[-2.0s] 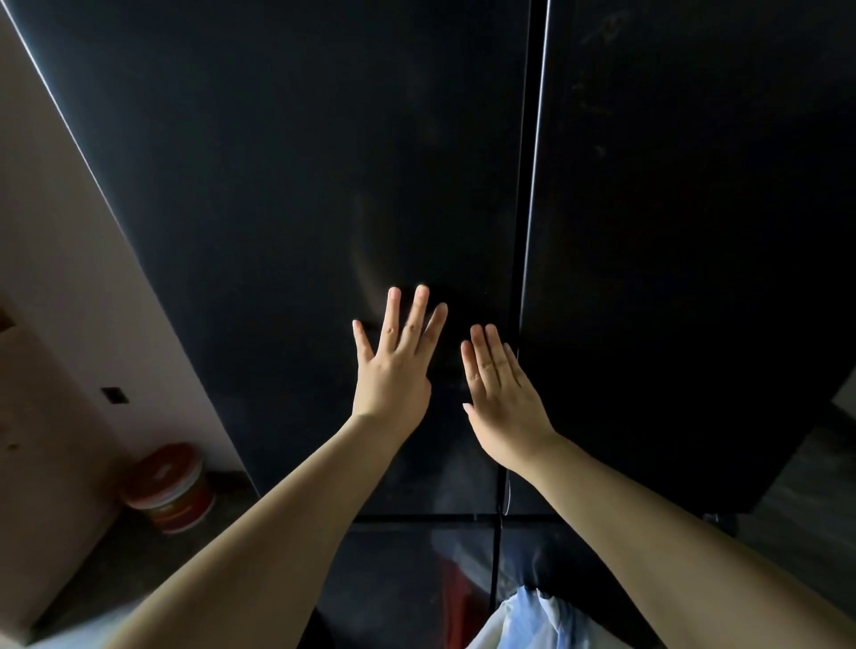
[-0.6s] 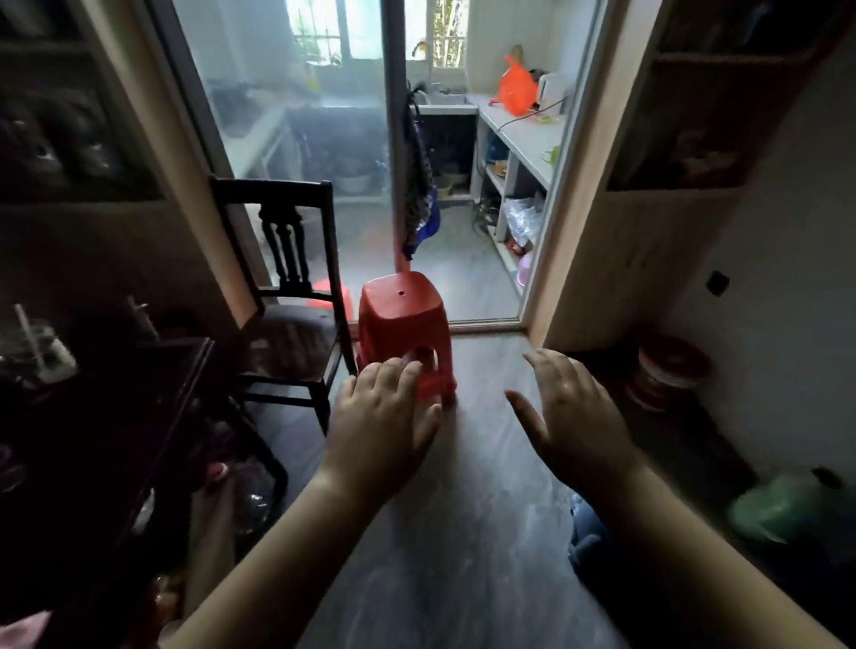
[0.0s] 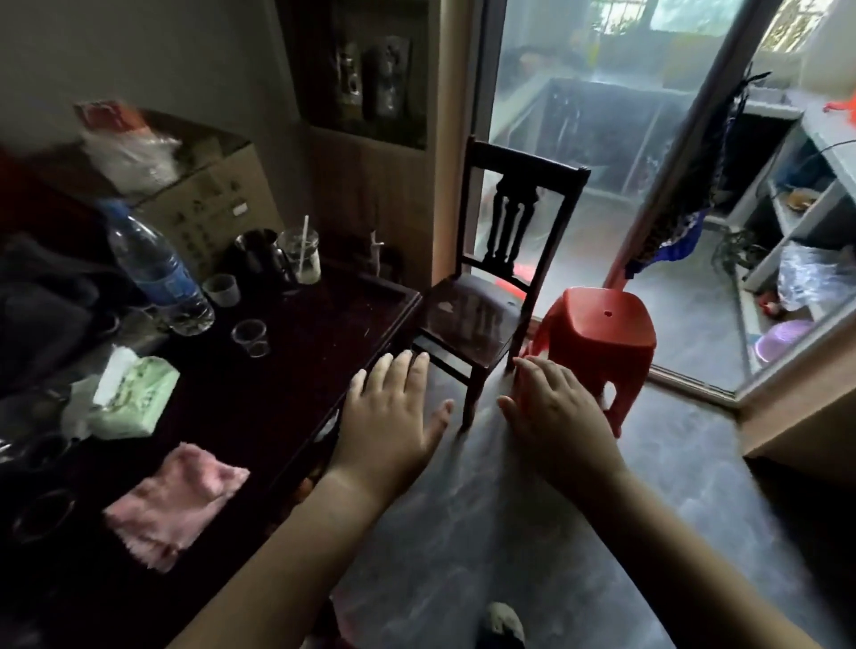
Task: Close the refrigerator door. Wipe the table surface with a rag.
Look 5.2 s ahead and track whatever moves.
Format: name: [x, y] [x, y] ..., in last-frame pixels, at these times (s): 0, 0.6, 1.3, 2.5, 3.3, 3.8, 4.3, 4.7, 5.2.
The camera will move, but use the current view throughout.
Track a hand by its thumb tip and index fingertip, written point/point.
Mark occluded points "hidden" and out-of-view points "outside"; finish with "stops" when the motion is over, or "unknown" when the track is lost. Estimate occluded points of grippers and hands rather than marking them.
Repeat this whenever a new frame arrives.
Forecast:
small clear plastic cup with amber liquid: [251, 339] [251, 339] [251, 339] [252, 342] [309, 296] [335, 286] [336, 279] stops
left hand: [442, 398]/[414, 365] [381, 363]/[345, 346] [259, 349]/[229, 341] [341, 396]/[310, 391] [372, 361]/[357, 349] [375, 359]/[361, 349] [379, 360]/[363, 349] [366, 356]/[351, 349] [274, 430]/[239, 430]
right hand: [501, 392]/[519, 366] [425, 347]/[421, 322] [289, 329]/[285, 300] [256, 341]/[229, 323] [310, 294]/[291, 276] [335, 282]/[320, 264] [336, 276]/[325, 260] [331, 300]/[310, 289] [268, 393]/[239, 385]

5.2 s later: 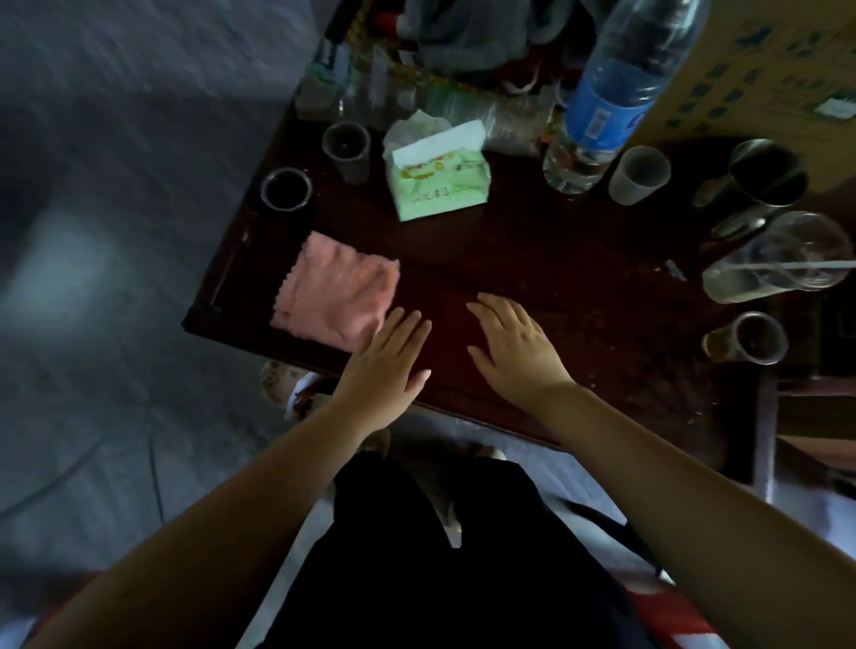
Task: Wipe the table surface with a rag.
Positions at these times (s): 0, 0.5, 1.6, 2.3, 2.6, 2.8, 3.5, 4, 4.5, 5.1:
pink rag: [336, 292] [345, 293] [383, 302] [431, 295] [461, 283] [460, 290] [497, 284] [494, 309] [527, 290] [525, 282]
left hand: [428, 370]/[421, 322] [335, 319]/[342, 278] [423, 325]/[416, 278] [473, 331]/[465, 276] [503, 320]/[498, 264] [498, 330]/[496, 278] [532, 327]/[534, 272] [526, 347]/[532, 300] [557, 325]/[567, 280] [555, 289]/[567, 262]
right hand: [471, 343]/[473, 298] [372, 343]/[383, 303] [600, 401]/[654, 391] [595, 405]/[645, 391] stops

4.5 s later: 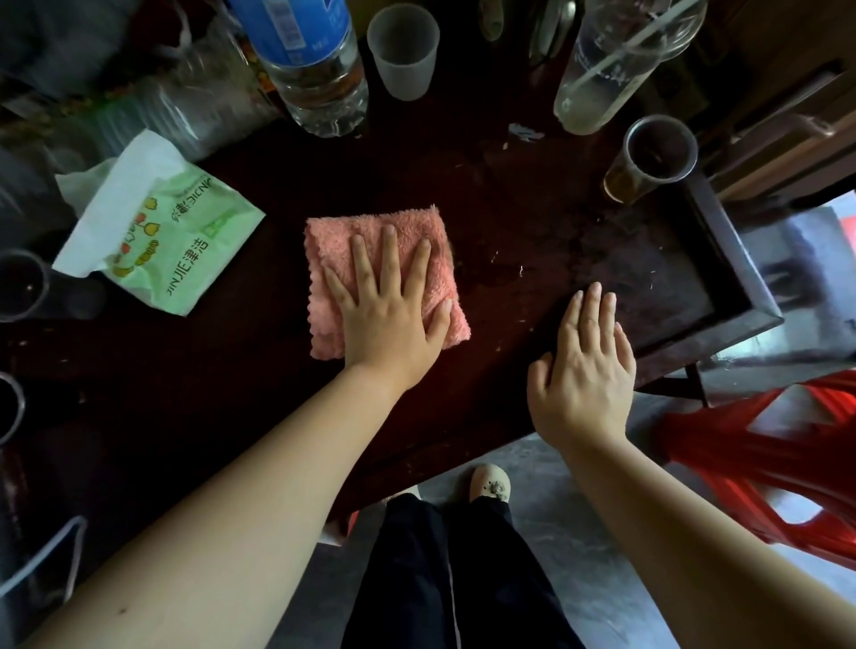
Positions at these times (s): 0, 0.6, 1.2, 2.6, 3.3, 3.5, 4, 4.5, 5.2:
pink rag: [384, 282] [372, 282] [455, 249] [442, 295] [395, 342] [382, 357] [367, 305] [252, 419] [167, 466]
left hand: [443, 298]/[417, 238] [404, 270]/[398, 222] [505, 253]/[508, 205] [502, 322]/[503, 261] [443, 371]/[447, 310] [432, 382]/[433, 323] [419, 315]/[404, 259] [305, 425]/[281, 369] [241, 459]/[185, 406]
right hand: [546, 356]/[583, 296] [546, 355]/[583, 296] [546, 353]/[583, 296] [546, 352]/[583, 296] [546, 355]/[580, 295] [547, 354]/[583, 293] [539, 343]/[582, 294] [392, 429]/[400, 365] [320, 469]/[347, 390]

